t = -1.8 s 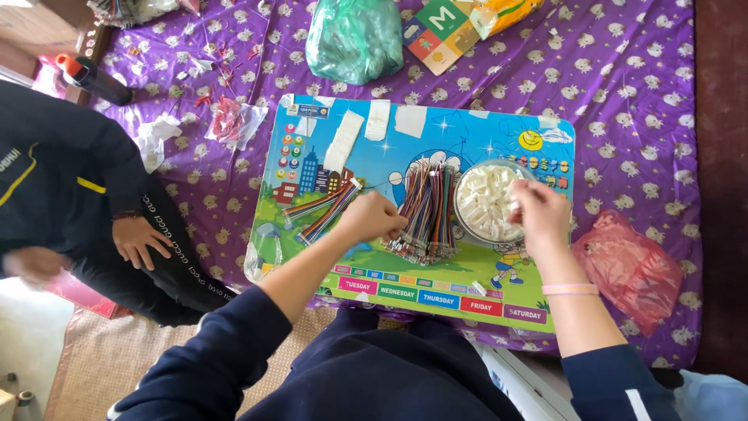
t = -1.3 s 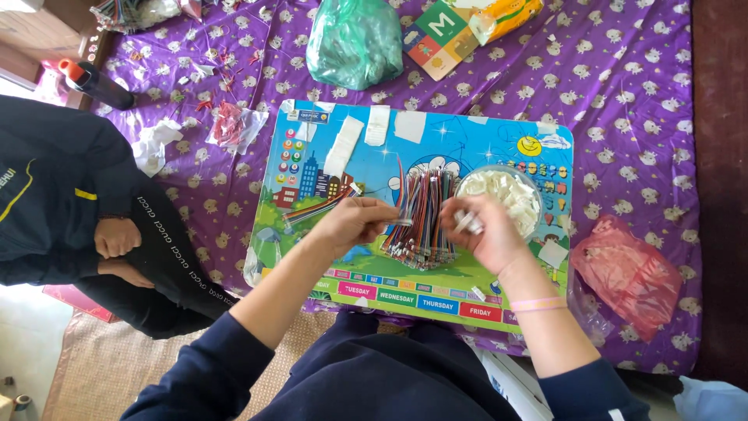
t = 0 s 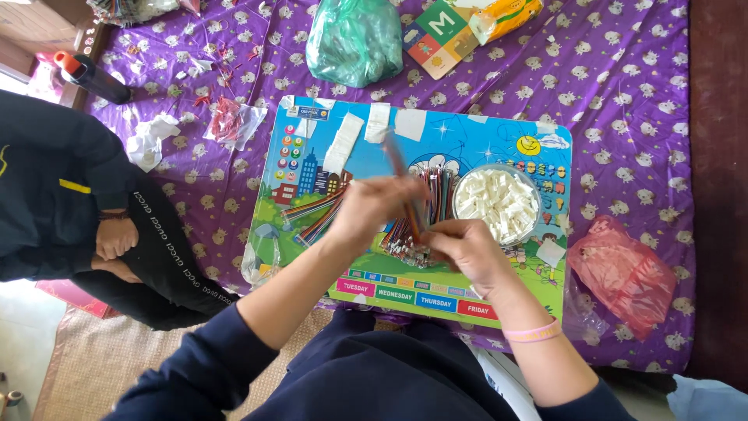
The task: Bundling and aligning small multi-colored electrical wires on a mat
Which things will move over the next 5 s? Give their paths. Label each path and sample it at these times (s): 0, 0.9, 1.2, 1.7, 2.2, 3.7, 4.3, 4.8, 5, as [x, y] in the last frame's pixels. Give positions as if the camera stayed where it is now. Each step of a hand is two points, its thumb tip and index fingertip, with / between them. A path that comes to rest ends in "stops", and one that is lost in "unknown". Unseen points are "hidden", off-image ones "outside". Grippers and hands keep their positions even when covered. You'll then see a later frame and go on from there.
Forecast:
multi-colored wire strip: [403, 187] [410, 236] [409, 236] [395, 223] [391, 238] [377, 219] [377, 224] stops
handful of white connectors: hidden hidden hidden [463, 205] [461, 208] [474, 229] [473, 234] [474, 242] [472, 243]
left hand: [418, 171]/[424, 183] [446, 202]/[443, 205] [445, 203]/[444, 205] [439, 193]/[441, 197] [442, 222]/[444, 225] [433, 219]/[433, 221] [427, 227]/[429, 230] [427, 232]/[429, 233] [428, 234]/[428, 235]
right hand: [419, 239]/[417, 243] [448, 174]/[450, 195] [446, 176]/[447, 193] [464, 180]/[449, 172] [455, 209]/[447, 194] [454, 210]/[446, 203] [450, 216]/[442, 209] [449, 223]/[443, 216] [447, 223]/[441, 217]

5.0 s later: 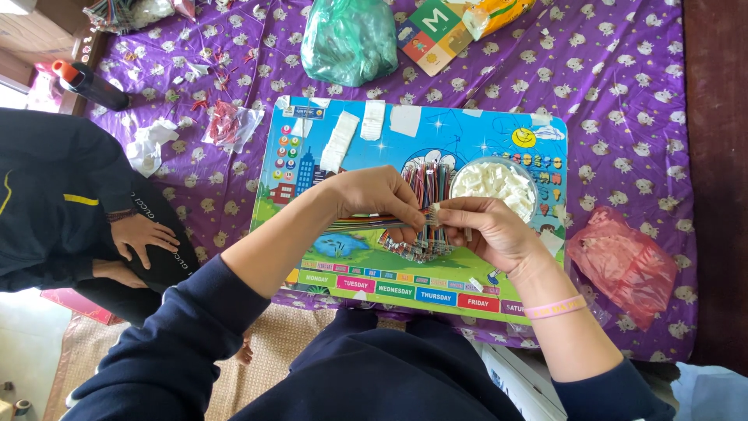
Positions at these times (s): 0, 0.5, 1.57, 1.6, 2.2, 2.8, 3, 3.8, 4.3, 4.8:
multi-colored wire strip: [374, 220] [376, 228] [402, 207] [401, 208] [392, 215] [396, 214] [403, 213] [361, 187] [328, 219] hidden
small white connector: [435, 207] [433, 210] [439, 204] [437, 204] [437, 204] [437, 205] [435, 205] [437, 199] [382, 212] hidden
left hand: [423, 226]/[424, 226] [427, 223]/[424, 229] [427, 218]/[421, 230] [425, 215]/[419, 229] [424, 203]/[420, 217] [419, 198]/[417, 208] [422, 194]/[410, 210] [418, 211]/[408, 210] [385, 214]/[379, 211] [415, 219]/[404, 236]
right hand: [442, 215]/[436, 209] [436, 214]/[433, 212] [439, 214]/[440, 206] [438, 214]/[439, 207] [437, 215]/[437, 209] [437, 214]/[436, 207] [436, 215]/[435, 209] [442, 204]/[438, 207] [408, 238]/[428, 255] [415, 228]/[416, 237]

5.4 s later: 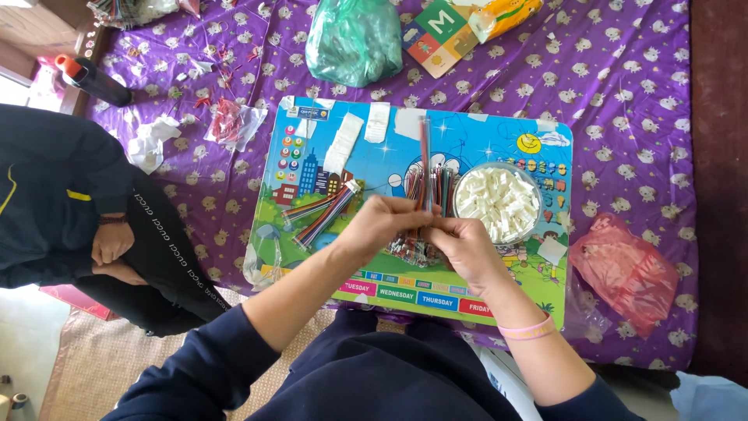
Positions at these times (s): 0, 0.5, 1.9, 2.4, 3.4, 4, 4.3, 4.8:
multi-colored wire strip: [425, 170] [410, 177] [401, 237] [396, 250] [382, 234] [384, 244] [380, 244] [367, 241]
handful of white connectors: hidden hidden hidden hidden [456, 224] [458, 234] [459, 239] hidden
small white connector: hidden hidden hidden hidden [457, 207] [449, 213] [445, 216] [438, 221]
left hand: [436, 207]/[438, 220] [422, 157]/[427, 162] [442, 205]/[437, 207] [440, 214]/[433, 217] [426, 204]/[427, 208] [432, 221]/[433, 224] [435, 226]/[436, 227] [424, 240]/[424, 240]
right hand: [420, 225]/[417, 236] [425, 232]/[421, 233] [446, 172]/[442, 190] [445, 180]/[450, 214] [455, 207]/[445, 195] [439, 221]/[433, 210] [444, 212]/[433, 212] [445, 229]/[436, 221]

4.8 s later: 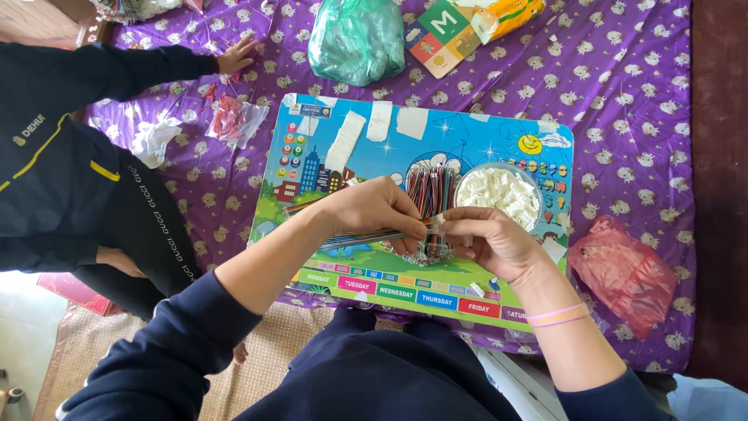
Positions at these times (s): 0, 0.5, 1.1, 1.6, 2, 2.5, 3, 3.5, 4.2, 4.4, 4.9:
multi-colored wire strip: [368, 237] [370, 236] [370, 235] [371, 234] [370, 237] [367, 244] [380, 240] [379, 242] [377, 238] [384, 212] [371, 192]
left hand: [426, 236]/[426, 237] [429, 238]/[428, 239] [426, 237]/[425, 239] [425, 237]/[423, 238] [424, 237]/[424, 237] [425, 238]/[424, 241] [423, 231]/[419, 247] [415, 239]/[416, 254] [421, 233]/[424, 242] [425, 221]/[415, 217] [420, 216]/[421, 218]
right hand: [446, 227]/[437, 218] [449, 228]/[440, 221] [448, 227]/[439, 220] [442, 225]/[435, 218] [443, 228]/[438, 222] [438, 232]/[435, 225] [436, 232]/[433, 227] [430, 239]/[429, 232] [430, 238]/[430, 230] [438, 228]/[436, 223] [443, 225]/[437, 218]

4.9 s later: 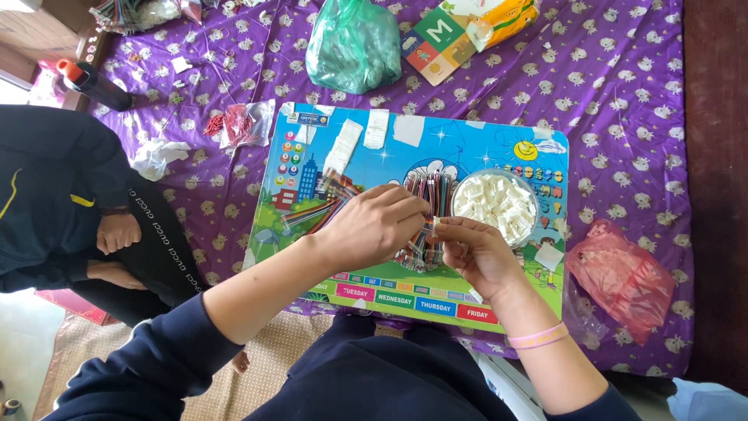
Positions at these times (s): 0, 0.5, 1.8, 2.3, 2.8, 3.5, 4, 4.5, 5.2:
multi-colored wire strip: [368, 199] [380, 228] [393, 233] [331, 213] [333, 219] stops
multi-colored wire strip: hidden hidden hidden hidden hidden hidden [398, 205] [420, 216] [419, 198]
small white connector: [436, 221] [429, 225] [431, 223] [364, 188] stops
left hand: [417, 223]/[417, 224] [417, 221]/[413, 224] [417, 221]/[409, 230] [360, 194]/[358, 202] [418, 240]/[402, 238] [415, 241]/[395, 230] [396, 227]/[386, 217] [419, 232]/[407, 247] [433, 241]/[434, 253]
right hand: [440, 231]/[434, 224] [439, 226]/[424, 222] [430, 228]/[422, 230] [535, 324]/[540, 325] [618, 371]/[605, 365] [463, 244]/[469, 227] [457, 245]/[457, 242] [422, 239]/[416, 258] [427, 253]/[417, 251]

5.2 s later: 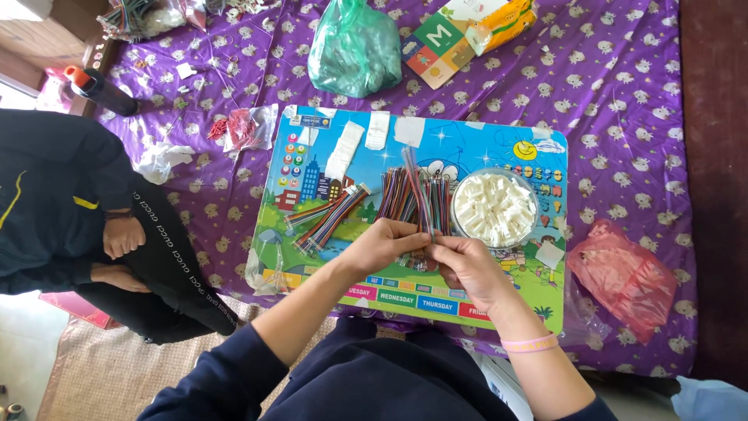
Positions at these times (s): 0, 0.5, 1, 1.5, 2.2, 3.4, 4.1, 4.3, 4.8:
multi-colored wire strip: [420, 196] [416, 198] [411, 207] [409, 252] [407, 250] [396, 259] [384, 238] [381, 238] [375, 239]
left hand: [434, 238]/[435, 250] [427, 215]/[431, 222] [407, 160]/[419, 165] [449, 218]/[446, 230] [436, 220]/[434, 222] [437, 224]/[433, 230] [430, 215]/[431, 217] [428, 221]/[430, 224] [427, 228]/[430, 233]
right hand: [428, 251]/[418, 249] [422, 253]/[424, 260] [419, 258]/[417, 264] [446, 190]/[440, 205] [440, 184]/[438, 210] [432, 193]/[428, 207] [444, 217]/[437, 194] [439, 223]/[434, 212] [441, 231]/[432, 205]

